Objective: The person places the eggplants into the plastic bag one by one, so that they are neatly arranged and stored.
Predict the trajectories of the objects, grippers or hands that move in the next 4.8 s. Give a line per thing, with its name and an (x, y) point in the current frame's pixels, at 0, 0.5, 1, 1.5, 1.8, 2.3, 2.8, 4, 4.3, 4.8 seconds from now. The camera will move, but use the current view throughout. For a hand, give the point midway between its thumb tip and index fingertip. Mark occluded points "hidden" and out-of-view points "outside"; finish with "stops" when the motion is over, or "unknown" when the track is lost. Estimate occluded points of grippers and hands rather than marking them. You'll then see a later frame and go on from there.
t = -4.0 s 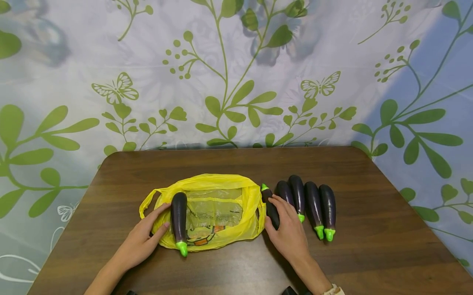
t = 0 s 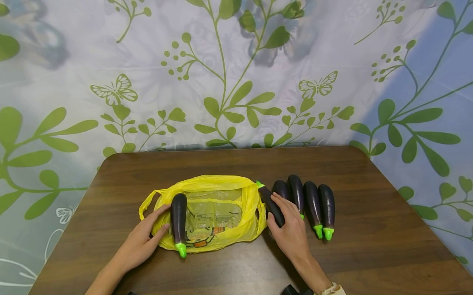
dark purple eggplant with green stem: (271, 205) (271, 205) (270, 205) (269, 206) (268, 206) (268, 206) (267, 206) (263, 207) stops
right hand: (273, 206) (273, 206) (272, 207) (271, 207) (270, 207) (269, 207) (269, 207) (265, 210) stops

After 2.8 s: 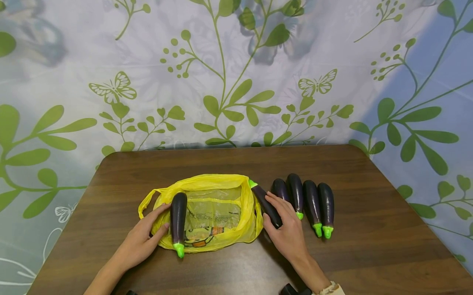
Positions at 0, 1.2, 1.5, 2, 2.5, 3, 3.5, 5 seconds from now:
dark purple eggplant with green stem: (267, 205) (263, 206) (261, 207) (260, 207) (258, 208) (254, 210) (252, 210) (246, 211)
right hand: (268, 206) (264, 208) (263, 210) (262, 210) (259, 212) (256, 213) (254, 213) (248, 214)

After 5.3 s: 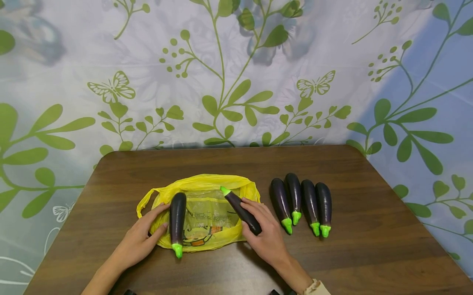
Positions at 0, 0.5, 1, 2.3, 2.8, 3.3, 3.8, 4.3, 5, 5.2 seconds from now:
dark purple eggplant with green stem: (242, 211) (238, 213) (236, 214) (232, 217) (231, 218) (230, 218) (225, 219) (219, 220) (215, 219) (214, 219)
right hand: (244, 214) (240, 216) (239, 216) (233, 220) unknown

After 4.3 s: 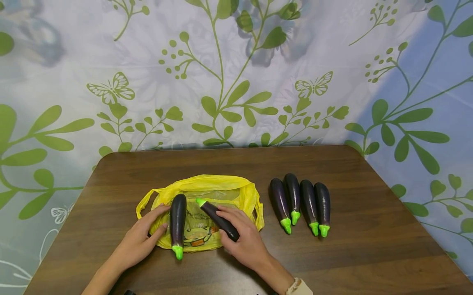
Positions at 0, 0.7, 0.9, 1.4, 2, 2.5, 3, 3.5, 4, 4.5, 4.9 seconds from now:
dark purple eggplant with green stem: (219, 220) (215, 219) (213, 219) (211, 219) (208, 220) (206, 221) (200, 225) (195, 229) (192, 224) (189, 220) (183, 221)
right hand: (220, 222) (215, 221) (214, 221) (211, 222) (208, 223) (205, 225) (201, 229) (200, 235) (198, 232) (197, 231) (194, 234)

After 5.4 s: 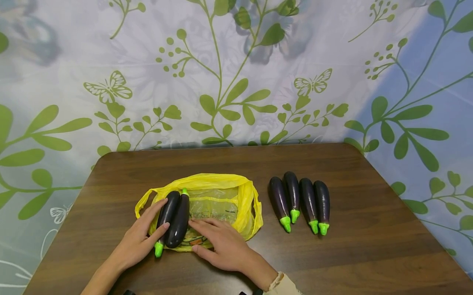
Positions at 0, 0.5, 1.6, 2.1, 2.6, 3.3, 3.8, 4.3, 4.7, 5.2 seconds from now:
right hand: (191, 235) (194, 233) (202, 228) (205, 229) (211, 228) (218, 227) (223, 226) (226, 225) (229, 223) (231, 222)

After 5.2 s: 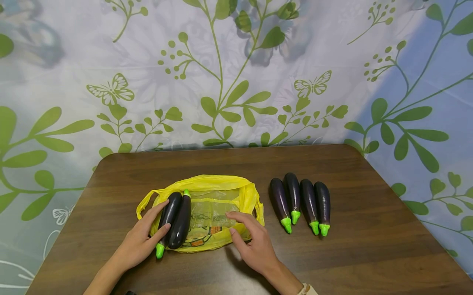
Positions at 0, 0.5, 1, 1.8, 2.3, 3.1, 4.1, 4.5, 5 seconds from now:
right hand: (232, 222) (233, 222) (235, 220) (240, 217) (243, 215) (249, 211) (252, 210) stops

